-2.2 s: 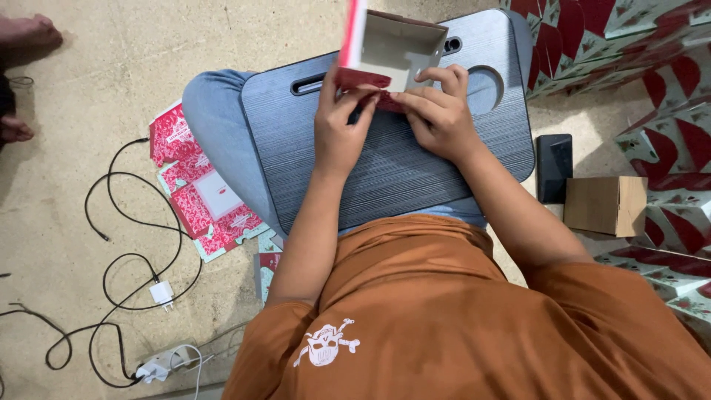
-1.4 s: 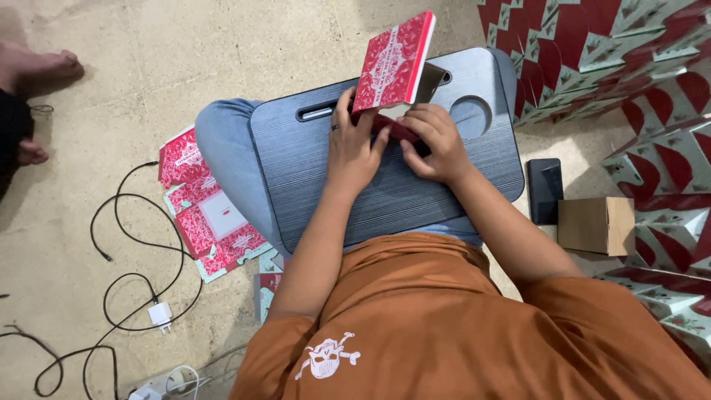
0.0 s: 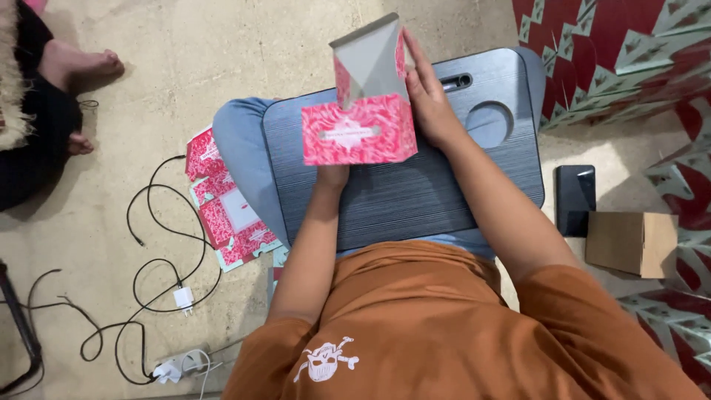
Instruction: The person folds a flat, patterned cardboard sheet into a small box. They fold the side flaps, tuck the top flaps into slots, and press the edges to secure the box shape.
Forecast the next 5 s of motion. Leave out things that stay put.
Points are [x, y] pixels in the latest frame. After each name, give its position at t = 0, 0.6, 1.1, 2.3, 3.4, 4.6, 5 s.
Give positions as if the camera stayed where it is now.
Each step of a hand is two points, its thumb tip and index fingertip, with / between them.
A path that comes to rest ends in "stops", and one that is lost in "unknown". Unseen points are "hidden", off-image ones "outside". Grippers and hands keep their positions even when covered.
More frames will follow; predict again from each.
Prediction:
pink patterned cardboard box: [362, 102] [364, 103] [395, 138] [389, 147] [395, 145] stops
left hand: [342, 118]/[365, 112] [344, 113]/[361, 107] [336, 124]/[332, 121] [387, 96]/[364, 73] [390, 96]/[364, 75] [376, 87]/[380, 87] [366, 86]/[385, 84]
right hand: [409, 74]/[406, 34] [450, 74]/[423, 26] [414, 60]/[429, 86] [409, 65]/[413, 91] [397, 79]/[396, 65] [386, 97]/[390, 86] [391, 85]/[392, 82]

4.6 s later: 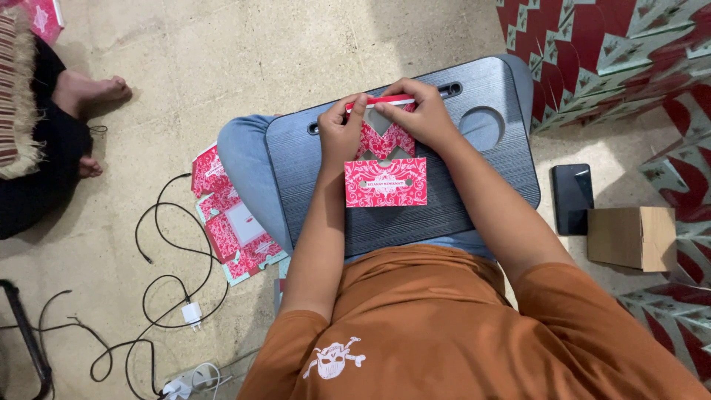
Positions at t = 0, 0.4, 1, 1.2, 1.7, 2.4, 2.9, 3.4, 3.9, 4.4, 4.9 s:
pink patterned cardboard box: [384, 156] [389, 154] [386, 148] [388, 146] [388, 153] [381, 159] [398, 148] [388, 162] [421, 115] [410, 99] [372, 81]
left hand: [367, 98]/[372, 98] [358, 98]/[376, 95] [332, 91]/[349, 89] [355, 96]/[356, 85] [372, 105]/[360, 95] [350, 94]/[359, 106] [364, 103]/[356, 82] [339, 103]/[350, 86] [335, 112]/[369, 89] [372, 137]/[345, 77] [299, 118]/[323, 86]
right hand: [378, 107]/[381, 97] [382, 96]/[383, 93] [375, 114]/[381, 74] [383, 98]/[389, 82] [382, 98]/[389, 73] [394, 81]/[379, 88] [409, 71]/[400, 71] [411, 91]/[393, 84] [490, 54]/[481, 38] [484, 56]/[490, 37] [425, 80]/[440, 38]

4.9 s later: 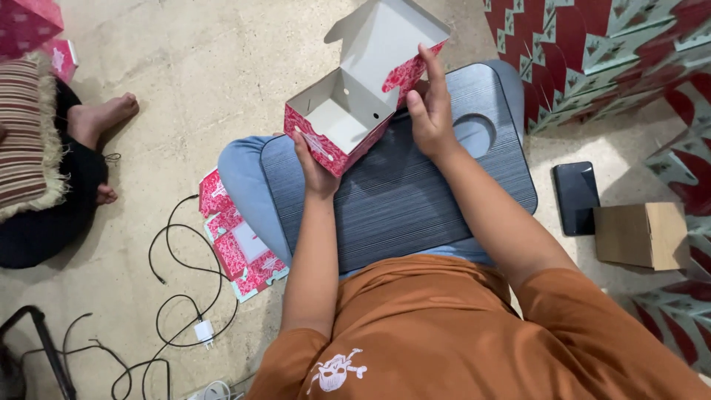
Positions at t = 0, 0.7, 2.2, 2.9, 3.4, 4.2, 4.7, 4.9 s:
pink patterned cardboard box: [361, 94] [356, 100] [360, 90] [353, 92] [360, 89] [374, 103] [379, 106] [381, 105]
left hand: [293, 135]/[316, 102] [288, 121]/[322, 103] [371, 139]/[303, 107] [375, 141]/[301, 112] [402, 161]/[338, 125] [393, 158]/[326, 117] [395, 156]/[334, 121] [395, 160]/[333, 120]
right hand: [411, 91]/[422, 49] [400, 117]/[402, 91] [383, 112]/[402, 94] [382, 121]/[386, 106] [419, 83]/[412, 91] [402, 94]/[395, 97] [422, 68]/[414, 82] [420, 59]/[418, 76]

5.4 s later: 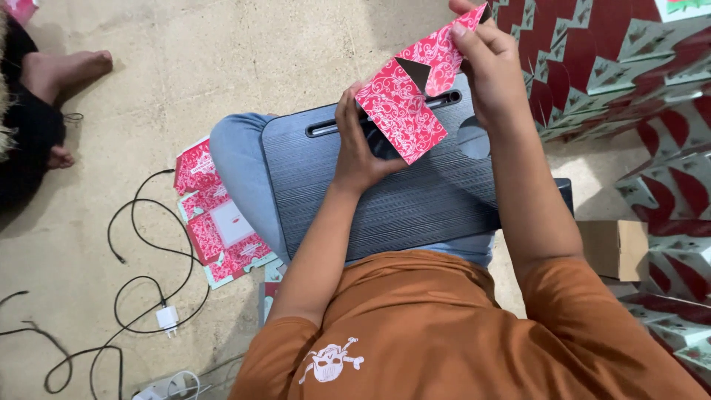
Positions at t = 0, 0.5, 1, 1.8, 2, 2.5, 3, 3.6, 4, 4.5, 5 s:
pink patterned cardboard box: [413, 93] [397, 98] [400, 99] [376, 101] [376, 107] [377, 115] [378, 117] [394, 131] [395, 137] [396, 135] [380, 129]
left hand: [414, 160]/[350, 92] [416, 151]/[334, 97] [417, 152]/[341, 106] [390, 155]/[317, 99] [371, 154]/[314, 96] [359, 148]/[332, 89] [351, 137]/[346, 85] [366, 133]/[363, 78] [368, 146]/[376, 88] [381, 132]/[370, 85] [350, 119]/[382, 100]
right hand: [456, 30]/[444, 25] [415, 78]/[417, 78] [409, 95]/[414, 81] [429, 102]/[432, 89] [432, 90]/[439, 45] [400, 119]/[389, 95] [398, 132]/[380, 108] [403, 137]/[382, 95] [396, 104]/[396, 102] [383, 107]/[382, 102] [359, 105]/[343, 82]

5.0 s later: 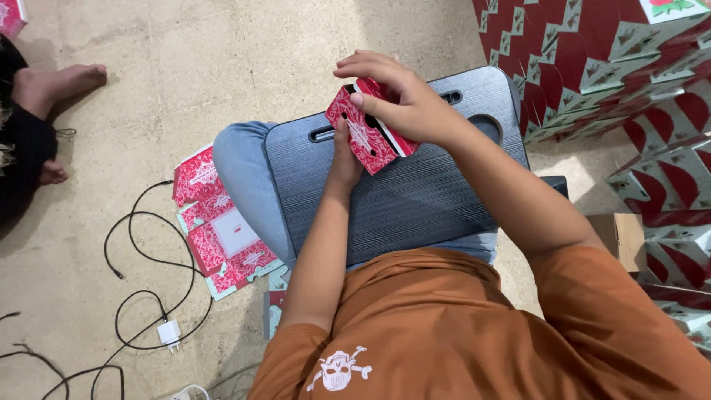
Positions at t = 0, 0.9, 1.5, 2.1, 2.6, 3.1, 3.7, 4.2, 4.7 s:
pink patterned cardboard box: [372, 124] [380, 122] [371, 130] [377, 134] [372, 132] [374, 131] [369, 129] [371, 132] [391, 122]
left hand: [342, 116]/[373, 98] [329, 117]/[394, 112] [316, 124]/[357, 100] [318, 120]/[362, 101] [318, 115]/[362, 95] [315, 118]/[357, 99] [306, 131]/[338, 102] [311, 130]/[340, 106] [372, 152]/[362, 124]
right hand: [352, 98]/[335, 76] [386, 156]/[376, 129] [385, 145]/[400, 110] [402, 145]/[431, 119] [397, 160]/[402, 117] [397, 156]/[410, 128] [400, 152]/[411, 124] [400, 157]/[407, 130] [417, 148]/[427, 133]

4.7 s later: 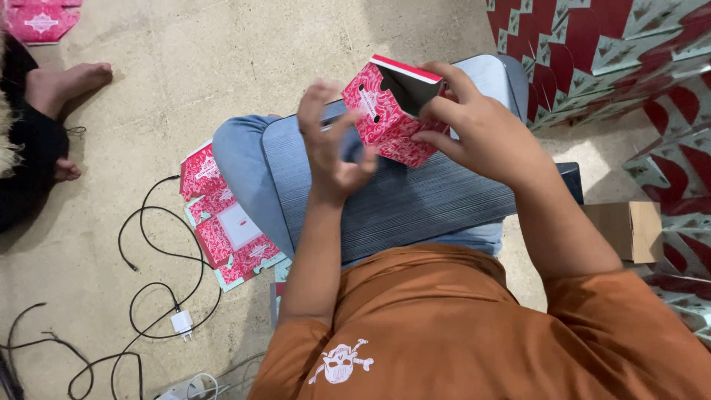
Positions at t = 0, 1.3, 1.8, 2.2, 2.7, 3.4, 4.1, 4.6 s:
pink patterned cardboard box: [392, 111] [382, 118] [386, 113] [384, 104] [396, 121] [404, 120] [404, 127] [401, 125]
left hand: [372, 144]/[361, 114] [389, 115]/[399, 98] [396, 117]/[399, 99] [315, 125]/[333, 74] [389, 165]/[351, 92] [416, 168]/[380, 98] [402, 157]/[384, 96] [398, 153]/[383, 98]
right hand: [419, 138]/[430, 122] [395, 139]/[402, 110] [393, 159]/[403, 115] [402, 161]/[463, 79] [410, 153]/[419, 74] [426, 118]/[427, 94] [424, 114]/[416, 97] [429, 112]/[413, 97]

